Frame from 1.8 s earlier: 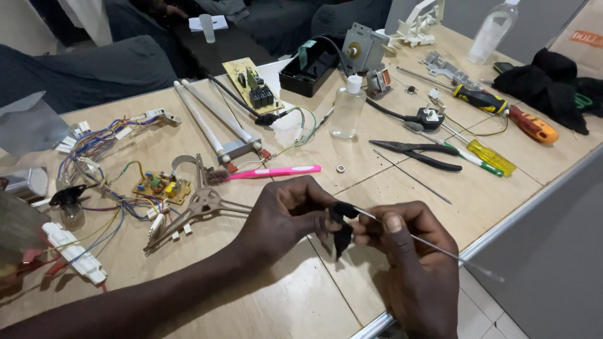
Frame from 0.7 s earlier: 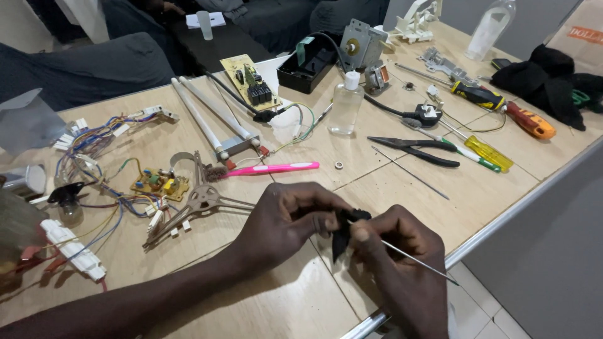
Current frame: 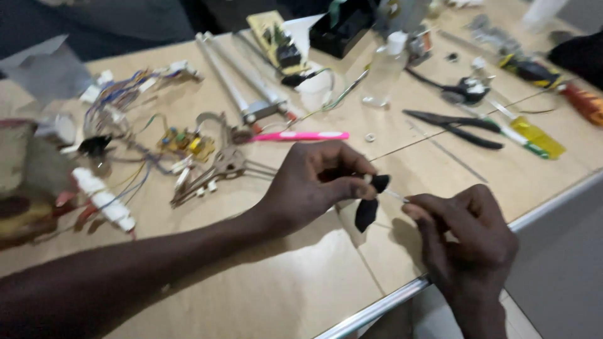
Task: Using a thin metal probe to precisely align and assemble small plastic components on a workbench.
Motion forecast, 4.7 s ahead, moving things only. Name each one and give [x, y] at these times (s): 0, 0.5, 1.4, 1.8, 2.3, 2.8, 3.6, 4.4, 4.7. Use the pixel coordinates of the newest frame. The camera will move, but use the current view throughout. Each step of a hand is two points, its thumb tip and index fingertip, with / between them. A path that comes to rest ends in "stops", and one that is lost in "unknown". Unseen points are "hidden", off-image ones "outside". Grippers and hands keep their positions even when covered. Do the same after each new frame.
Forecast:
thin metal probe: [400, 198] [408, 211] [404, 205] [400, 205] [396, 206] [399, 206] [402, 200] [459, 155] [436, 152]
small black cloth: [369, 203] [372, 207] [389, 172] [384, 181] [390, 176] [388, 189] [386, 174] [418, 190] [396, 189]
left hand: [372, 189]/[372, 173] [378, 197]/[380, 179] [377, 188]/[378, 174] [374, 182]/[374, 174] [373, 189]/[376, 176] [374, 196]/[374, 175] [368, 175]/[377, 164] [366, 171]/[375, 164] [373, 184]/[370, 174]
right hand: [412, 200]/[413, 198] [399, 208]/[414, 210] [405, 208]/[418, 208] [403, 212]/[420, 205] [418, 211]/[401, 225] [415, 209]/[410, 221] [430, 204]/[413, 227] [433, 175]/[422, 189] [403, 189]/[407, 198]

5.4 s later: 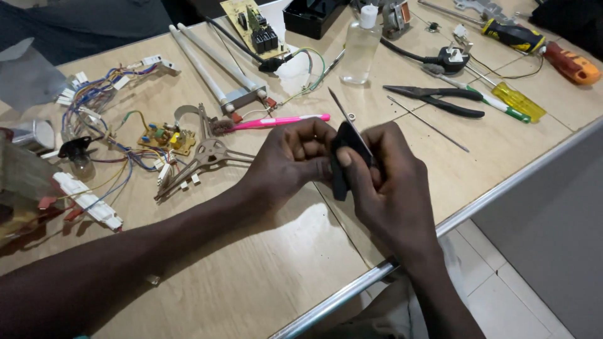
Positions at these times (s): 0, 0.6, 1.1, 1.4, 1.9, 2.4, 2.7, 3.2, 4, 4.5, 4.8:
thin metal probe: [351, 122] [364, 111] [352, 121] [364, 124] [378, 111] [423, 135] [417, 142] [418, 146] [421, 149] [379, 152] [406, 136]
small black cloth: [343, 160] [357, 156] [357, 146] [359, 144] [371, 139] [413, 149] [408, 155] [409, 154] [413, 152] [365, 177] [365, 177]
small white plastic ring: hidden hidden hidden hidden [351, 159] [301, 153] [275, 150] stops
left hand: [343, 163]/[334, 146] [357, 182]/[349, 160] [345, 164]/[340, 155] [345, 155]/[348, 148] [352, 164]/[352, 157] [309, 184]/[304, 183] [271, 131]/[282, 139] [288, 179]/[296, 177] [301, 129]/[300, 123] [342, 117]/[340, 123] [359, 121]/[361, 120]
right hand: [342, 152]/[360, 161] [365, 136]/[373, 171] [342, 158]/[346, 166] [363, 148]/[372, 177] [381, 141]/[360, 167] [416, 153]/[440, 196] [411, 157]/[413, 190] [409, 157]/[432, 201] [405, 159]/[399, 159] [399, 167]/[380, 185] [425, 158]/[399, 152]

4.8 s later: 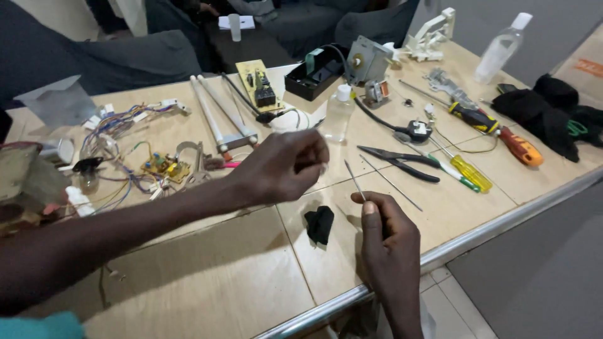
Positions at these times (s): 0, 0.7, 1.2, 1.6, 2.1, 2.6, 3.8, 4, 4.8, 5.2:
thin metal probe: [357, 185] [388, 208] [407, 226] [407, 241] [400, 263] [381, 269] [385, 283] [378, 284] [359, 247] [353, 251]
small white plastic ring: [323, 167] [313, 205] [329, 243] [321, 223] [318, 228] [316, 235] [319, 239] [319, 239] [308, 205] [310, 204]
left hand: [321, 168]/[322, 167] [318, 214]/[325, 209] [326, 252]/[345, 242] [323, 234]/[338, 223] [323, 241]/[317, 226] [324, 245]/[313, 235] [325, 249]/[317, 242] [322, 246]/[319, 243] [314, 211]/[304, 210] [311, 207]/[308, 207]
right hand: [370, 204]/[353, 198] [361, 224]/[380, 186] [415, 218]/[388, 216] [404, 228]/[387, 235] [395, 252]/[381, 249] [370, 258]/[360, 251] [362, 267]/[355, 261] [362, 274]/[352, 263] [341, 223]/[327, 218] [341, 226]/[328, 220]

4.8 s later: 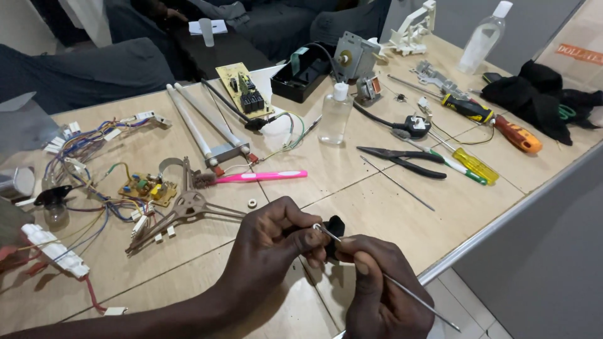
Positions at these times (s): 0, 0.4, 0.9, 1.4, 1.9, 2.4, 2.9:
thin metal probe: [389, 278] [384, 284] [388, 287] [388, 267] [392, 275] [404, 274] [406, 267]
small white plastic ring: [317, 227] [320, 226] [318, 228] [318, 223] [322, 225] [324, 233] [326, 236]
left hand: [325, 233]/[313, 233] [322, 230]/[318, 229] [317, 227]/[319, 230] [319, 224]/[324, 222] [326, 233]/[329, 226] [324, 235]/[334, 231] [321, 234]/[341, 234]
right hand: [365, 251]/[344, 243] [367, 256]/[346, 247] [367, 262]/[352, 247] [370, 245]/[345, 241] [371, 248]/[352, 242] [366, 245]/[357, 242] [367, 244]/[357, 243]

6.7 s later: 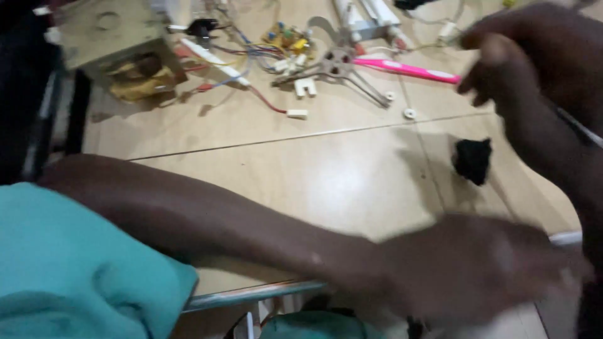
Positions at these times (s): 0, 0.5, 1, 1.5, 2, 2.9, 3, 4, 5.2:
thin metal probe: [579, 127] outside outside outside [591, 160] outside [596, 170] outside [601, 187]
small black cloth: [472, 160] [472, 160] [472, 160] [472, 160] [472, 160] [472, 160] [472, 160] [480, 142] [475, 151]
small white plastic ring: hidden [528, 109] [491, 107] [497, 110] [490, 115] [478, 100] [477, 100] [495, 108] [496, 116]
left hand: [532, 330]/[570, 312] [534, 114]/[537, 111] [492, 115]/[498, 104] [499, 122]/[508, 105] [490, 124]/[496, 112] [482, 109]/[486, 98] [483, 110]/[485, 99] [496, 117]/[505, 108] [497, 124]/[503, 113]
right hand: [463, 64]/[446, 78] outside/[567, 150] [590, 123]/[525, 147] [573, 137]/[536, 140] [540, 141]/[519, 143] [588, 132]/[532, 151] [583, 131]/[516, 149] [578, 146]/[542, 132] [579, 153]/[550, 145]

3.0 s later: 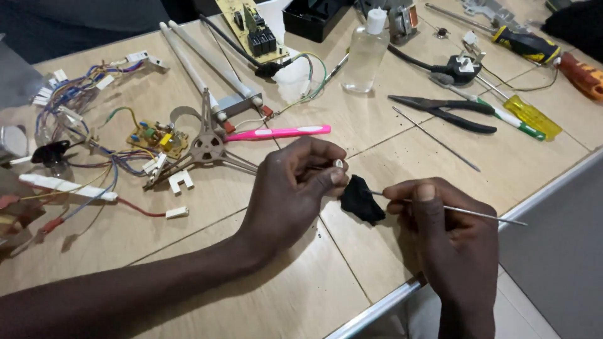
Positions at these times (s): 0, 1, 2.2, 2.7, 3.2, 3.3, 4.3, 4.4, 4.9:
thin metal probe: [449, 208] [451, 222] [451, 232] [453, 228] [457, 233] [458, 233] [469, 238] [473, 235] [465, 242]
small black cloth: [361, 200] [360, 195] [359, 205] [358, 203] [360, 208] [359, 211] [370, 216] [370, 220] [368, 211]
small white plastic ring: [338, 164] [353, 170] [355, 177] [356, 177] hidden hidden hidden hidden hidden
left hand: [345, 172]/[345, 160] [355, 179]/[362, 165] [357, 186]/[361, 172] [357, 184]/[363, 176] [361, 188]/[364, 182] [360, 189]/[366, 185] [364, 198]/[364, 197] [365, 200]/[367, 199] [363, 194]/[361, 194]
right hand: [423, 178]/[387, 199] [420, 198]/[394, 186] [422, 205]/[404, 196] [421, 203]/[401, 195] [425, 207]/[403, 202] [425, 213]/[403, 207] [439, 216]/[404, 212] [442, 216]/[408, 214] [429, 218]/[396, 213]

